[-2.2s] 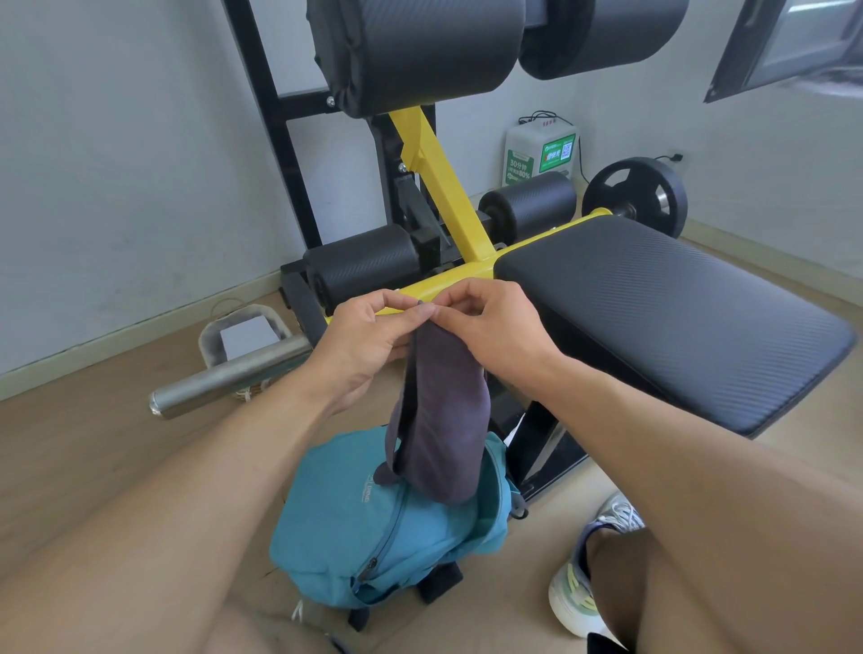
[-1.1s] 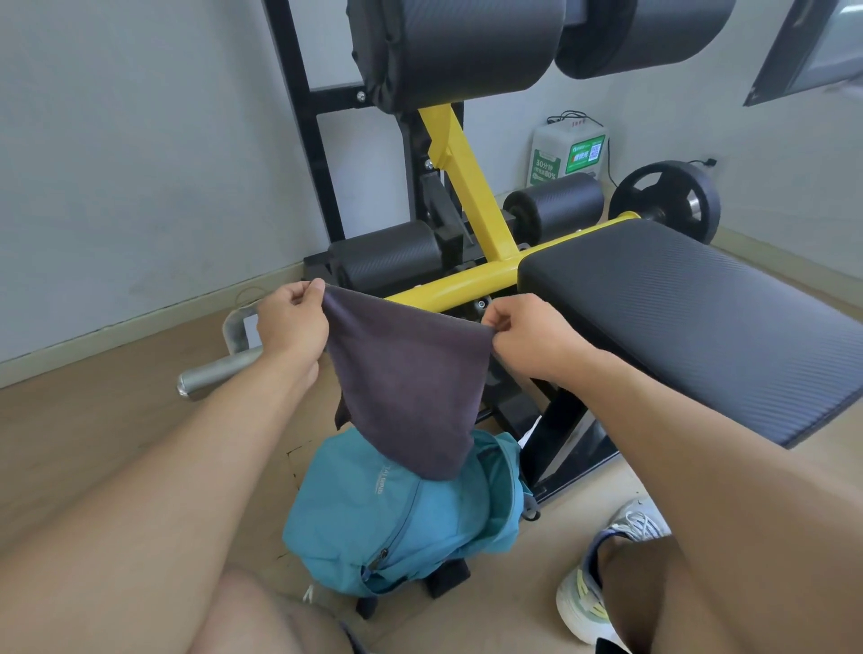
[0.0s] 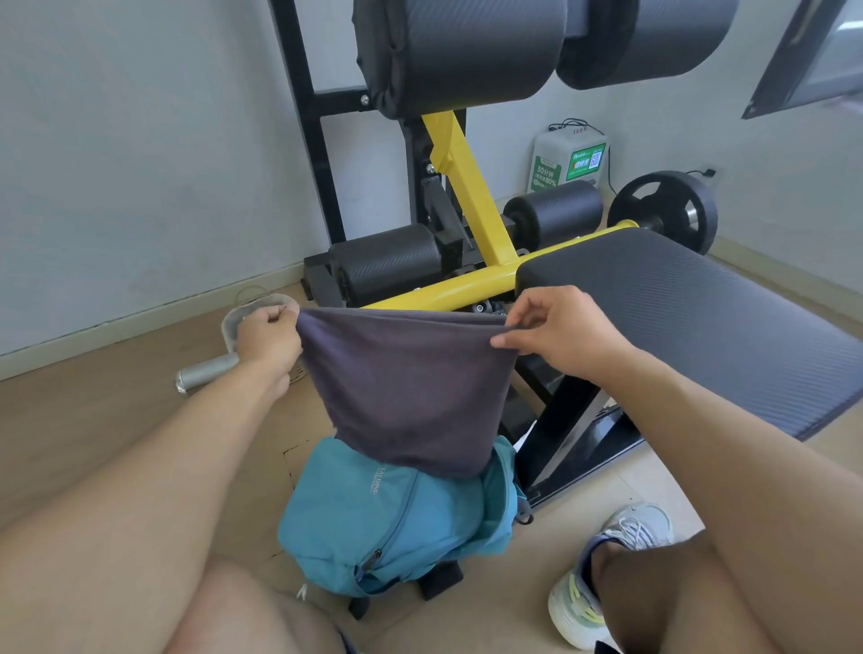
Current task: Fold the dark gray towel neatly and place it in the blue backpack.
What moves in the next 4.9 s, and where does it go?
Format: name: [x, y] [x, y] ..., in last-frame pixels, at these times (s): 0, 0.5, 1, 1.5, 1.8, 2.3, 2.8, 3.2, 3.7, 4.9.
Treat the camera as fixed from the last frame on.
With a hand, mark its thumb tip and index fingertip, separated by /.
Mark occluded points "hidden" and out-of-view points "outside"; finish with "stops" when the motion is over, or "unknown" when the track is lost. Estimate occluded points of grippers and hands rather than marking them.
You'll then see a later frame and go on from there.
dark gray towel: [411, 384] [421, 400] [428, 400] [418, 381] [453, 396] [451, 400] [448, 400] [477, 395] [434, 429] [426, 388]
left hand: [289, 304]/[293, 307] [311, 307]/[319, 314] [326, 309]/[328, 319] [413, 294]/[421, 303] [443, 302]/[453, 313] [441, 305]/[465, 317] [436, 308]/[440, 316] [430, 321]/[426, 328] [435, 304]/[405, 329] [414, 286]/[433, 262]
right hand: [493, 342]/[512, 334] [516, 394]/[509, 381] [536, 319]/[518, 305] [469, 333]/[437, 324] [449, 312]/[457, 315] [458, 315]/[470, 317] [493, 365]/[511, 355] [494, 323]/[510, 295] [437, 411]/[471, 385] [444, 425]/[434, 401]

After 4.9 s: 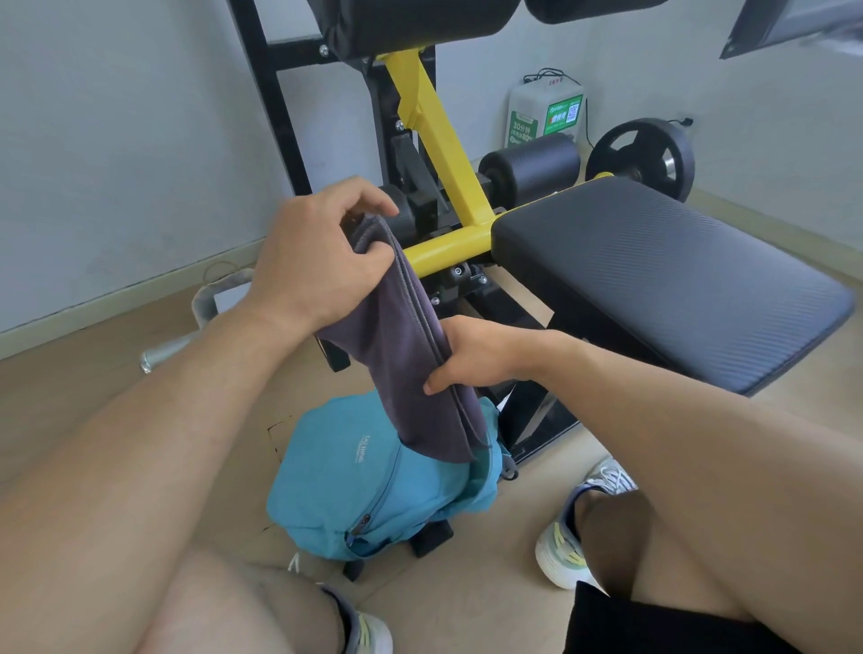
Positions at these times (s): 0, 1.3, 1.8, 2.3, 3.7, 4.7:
dark gray towel: [402, 351] [360, 329] [396, 341] [397, 382] [380, 324] [395, 363]
left hand: [381, 242]/[399, 215] [236, 296]/[249, 292] [372, 256]/[356, 281] [431, 286]/[400, 312] [347, 230]/[360, 255] [402, 283]/[400, 286]
right hand: [424, 387]/[413, 364] [441, 306]/[455, 299] [431, 274]/[429, 286] [395, 327]/[427, 287] [451, 264]/[430, 292] [418, 280]/[420, 310]

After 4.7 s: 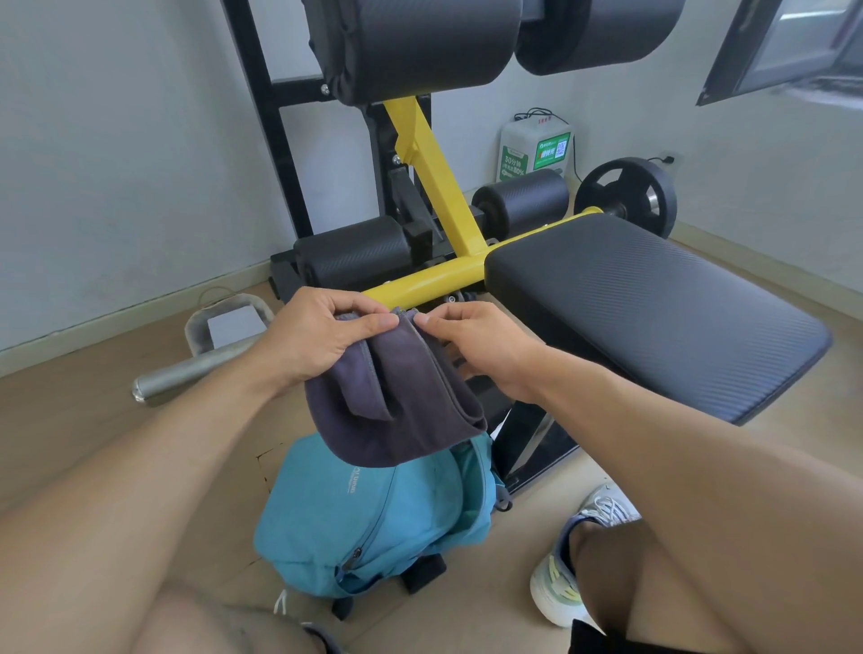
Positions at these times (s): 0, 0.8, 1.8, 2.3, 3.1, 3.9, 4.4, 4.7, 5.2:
dark gray towel: [391, 394] [392, 375] [392, 360] [392, 351] [402, 345] [403, 362] [397, 368] [400, 415] [385, 407]
left hand: [399, 317]/[397, 319] [353, 296]/[314, 328] [308, 358]/[305, 356] [288, 330]/[302, 322] [291, 328]/[294, 328] [291, 349]/[285, 348] [283, 352]/[276, 340] [315, 375]/[320, 359] [370, 347]/[373, 339]
right hand: [414, 312]/[416, 341] [449, 303]/[453, 309] [483, 253]/[489, 266] [477, 265]/[487, 284] [483, 280]/[478, 292] [477, 295]/[491, 311] [478, 300]/[478, 316] [452, 342]/[470, 353] [375, 338]/[385, 354]

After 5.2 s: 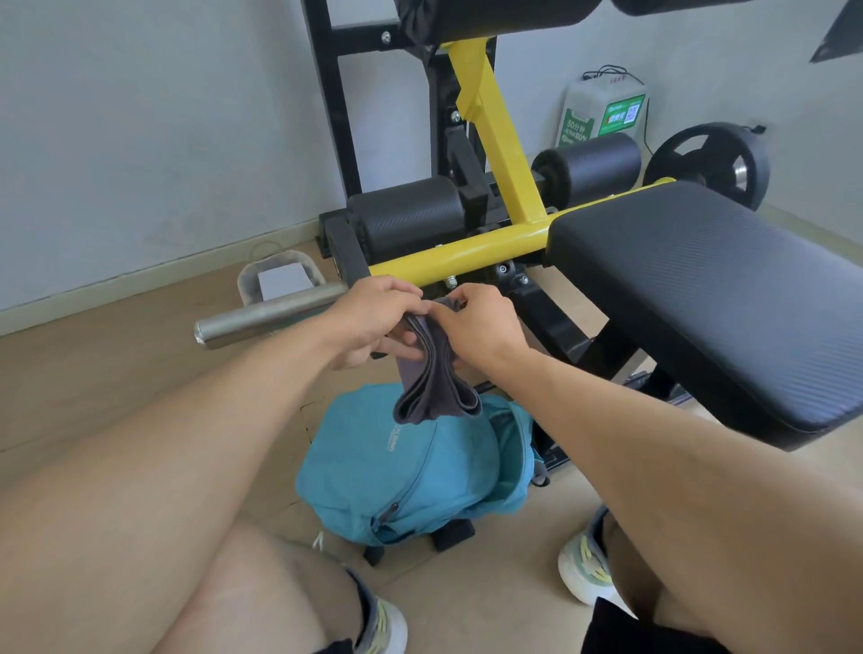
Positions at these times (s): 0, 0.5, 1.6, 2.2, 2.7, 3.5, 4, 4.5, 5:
dark gray towel: [434, 371] [434, 364] [457, 352] [463, 366] [476, 323] [468, 360] [456, 341] [453, 360] [436, 358]
left hand: [424, 309]/[426, 301] [390, 313]/[409, 299] [438, 316]/[428, 313] [464, 323]/[445, 315] [453, 274]/[463, 294] [460, 282]/[488, 319] [453, 293]/[473, 329] [457, 299]/[436, 327] [424, 284]/[428, 311]
right hand: [430, 299]/[439, 317] [426, 346]/[417, 312] [472, 347]/[494, 329] [458, 324]/[465, 322] [503, 279]/[491, 286] [468, 334]/[474, 323] [464, 395]/[456, 328] [476, 367]/[441, 330] [447, 335]/[438, 303]

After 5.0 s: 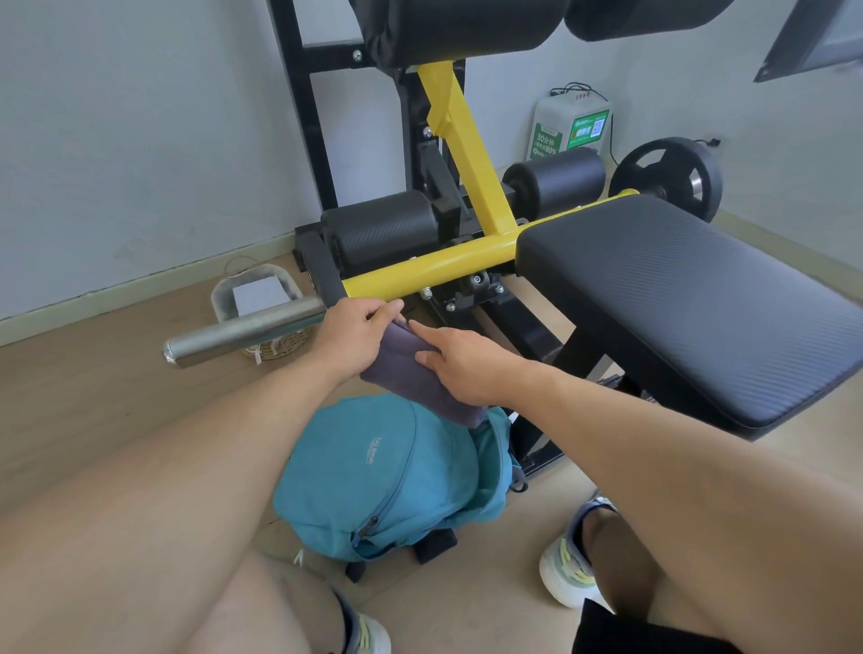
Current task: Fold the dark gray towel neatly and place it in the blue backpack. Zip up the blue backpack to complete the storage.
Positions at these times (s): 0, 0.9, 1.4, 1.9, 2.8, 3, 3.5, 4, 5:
dark gray towel: [411, 371] [471, 416] [456, 410] [429, 459] hidden hidden hidden hidden hidden
blue backpack: [392, 475] [392, 475] [404, 459] [393, 462] [377, 464] [375, 473] [365, 479] [364, 479] [375, 443]
left hand: [398, 299]/[402, 325] [461, 506]/[443, 442] [348, 417]/[354, 431] [357, 438]/[369, 457] [476, 455]/[447, 457] [427, 443]/[416, 458] [342, 497]/[344, 487] [361, 532]/[350, 508] [449, 405]/[434, 402]
right hand: [421, 348]/[412, 317] [482, 405]/[482, 401] [469, 415]/[477, 395] [442, 442]/[446, 440] [435, 401]/[450, 418] [439, 371]/[437, 390] [406, 405]/[404, 401] [420, 433]/[395, 429] [381, 323]/[380, 327]

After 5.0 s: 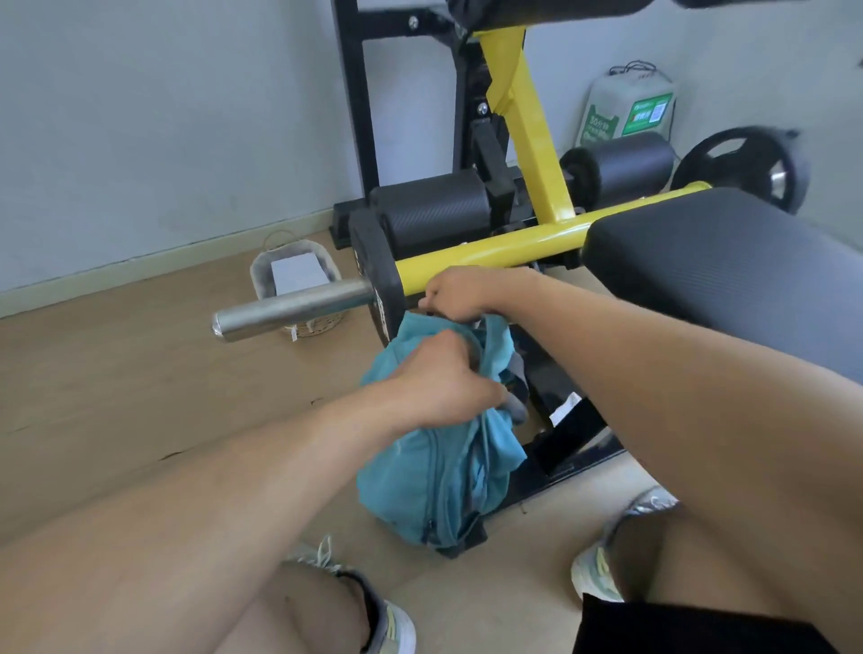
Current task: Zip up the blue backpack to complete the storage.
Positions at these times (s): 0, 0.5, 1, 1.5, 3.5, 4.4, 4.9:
blue backpack: [438, 438] [489, 420] [564, 398] [527, 414] [402, 396] [289, 408] [321, 394]
left hand: [523, 404]/[496, 397] [610, 395]/[605, 378] [483, 334]/[489, 294] [487, 296]/[435, 309] [386, 217]/[356, 272] [267, 315]/[232, 313] [268, 306]/[274, 297]
right hand: [436, 306]/[432, 311] [457, 246]/[477, 269] [486, 242]/[509, 265] [528, 230]/[542, 253] [493, 350]/[488, 349] [304, 336]/[314, 320] [346, 316]/[365, 307]

